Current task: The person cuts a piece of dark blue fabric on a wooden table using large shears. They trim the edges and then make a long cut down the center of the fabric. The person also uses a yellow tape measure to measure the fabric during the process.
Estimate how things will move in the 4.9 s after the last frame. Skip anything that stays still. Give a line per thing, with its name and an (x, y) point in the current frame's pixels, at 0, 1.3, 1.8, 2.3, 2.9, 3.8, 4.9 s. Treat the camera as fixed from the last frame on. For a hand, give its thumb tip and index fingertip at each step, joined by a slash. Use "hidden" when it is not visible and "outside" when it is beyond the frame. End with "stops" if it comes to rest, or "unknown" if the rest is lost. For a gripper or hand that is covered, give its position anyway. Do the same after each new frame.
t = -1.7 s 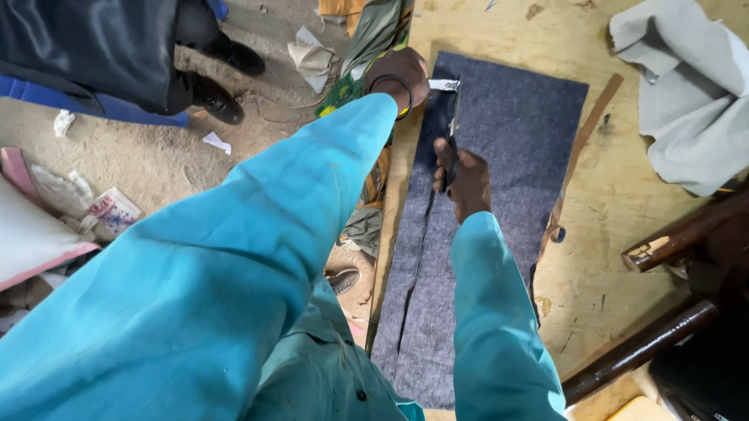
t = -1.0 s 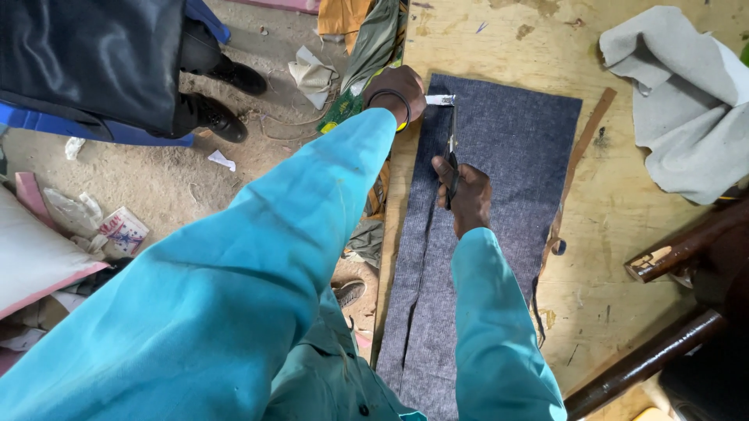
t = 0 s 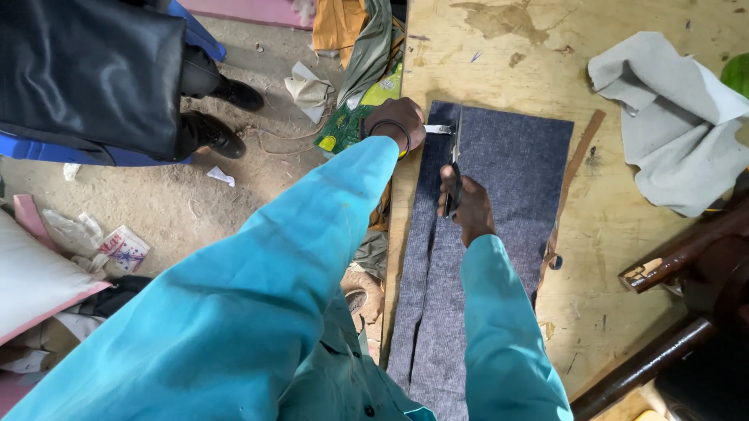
large black-handled shears: (454, 159) (530, 399) outside outside outside outside outside
yellow tape measure: (401, 143) (460, 242) stops
left hand: (419, 125)/(418, 133) (530, 331)/(520, 296) outside outside outside outside outside
right hand: (441, 165)/(438, 191) (474, 416)/(480, 410) outside outside outside outside outside

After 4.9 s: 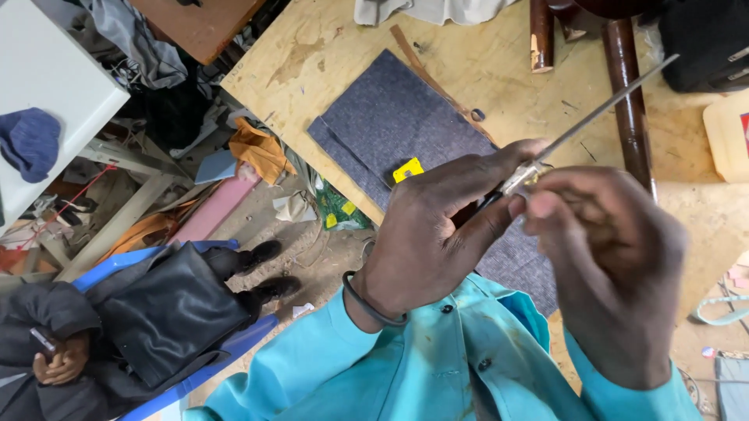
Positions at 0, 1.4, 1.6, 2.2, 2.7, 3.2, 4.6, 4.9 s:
large black-handled shears: (523, 178) (482, 143) (485, 138) (487, 130) (413, 110) (444, 141) (536, 180) (561, 175)
left hand: (522, 204)/(534, 146) (464, 167)/(462, 199) (464, 161)/(449, 202) (489, 153)/(512, 101) (383, 103)/(445, 88) (432, 147)/(464, 144) (456, 175)/(530, 151) (453, 171)/(522, 146)
right hand: (536, 195)/(532, 194) (524, 169)/(544, 155) (520, 170)/(541, 159) (492, 170)/(494, 161) (430, 214)/(452, 192) (429, 236)/(431, 207) (600, 278)/(489, 250) (628, 288)/(477, 170)

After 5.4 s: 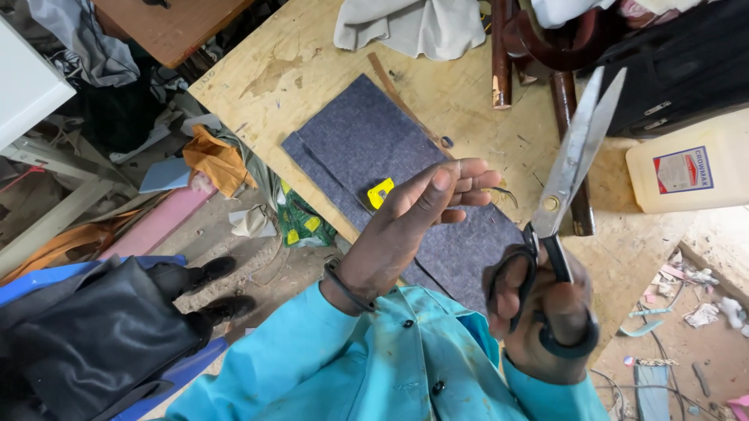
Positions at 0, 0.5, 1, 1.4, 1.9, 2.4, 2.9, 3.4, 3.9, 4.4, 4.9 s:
large black-handled shears: (550, 206) (484, 194) (458, 206) (473, 223) (484, 251) (478, 271) (457, 252) (425, 223) (450, 196) (489, 183) (503, 156)
left hand: (442, 177)/(493, 168) (476, 205)/(492, 168) (460, 215)/(466, 180) (478, 235)/(485, 197) (488, 271)/(499, 214) (496, 300)/(500, 241) (464, 280)/(469, 226) (417, 217)/(432, 200) (445, 225)/(445, 212) (480, 236)/(474, 180) (357, 100)/(489, 159)
right hand: (568, 293)/(529, 262) (443, 246)/(495, 268) (424, 251)/(455, 241) (443, 273)/(454, 263) (458, 332)/(455, 237) (406, 334)/(468, 246) (393, 330)/(484, 267) (418, 304)/(453, 283) (406, 273)/(450, 253) (483, 271)/(512, 299) (565, 214)/(557, 218)

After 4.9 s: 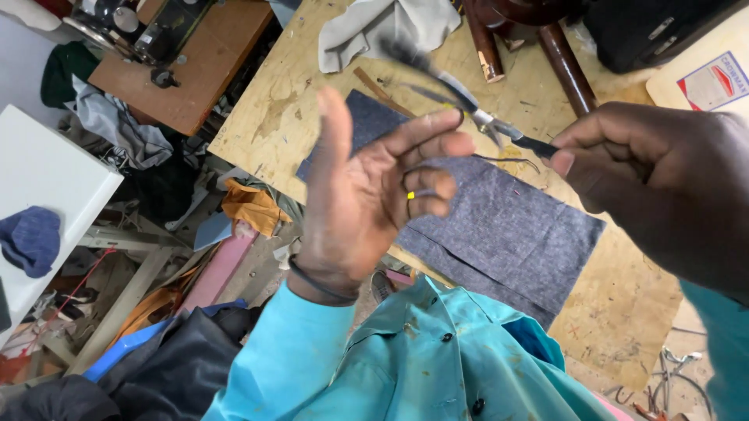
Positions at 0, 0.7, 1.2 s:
large black-handled shears: (483, 119) (473, 130) (458, 138)
left hand: (319, 106)/(458, 123) (461, 157)/(445, 160) (461, 152)/(422, 179)
right hand: (560, 157)/(556, 164) (552, 169)/(520, 173) (532, 182)/(498, 194)

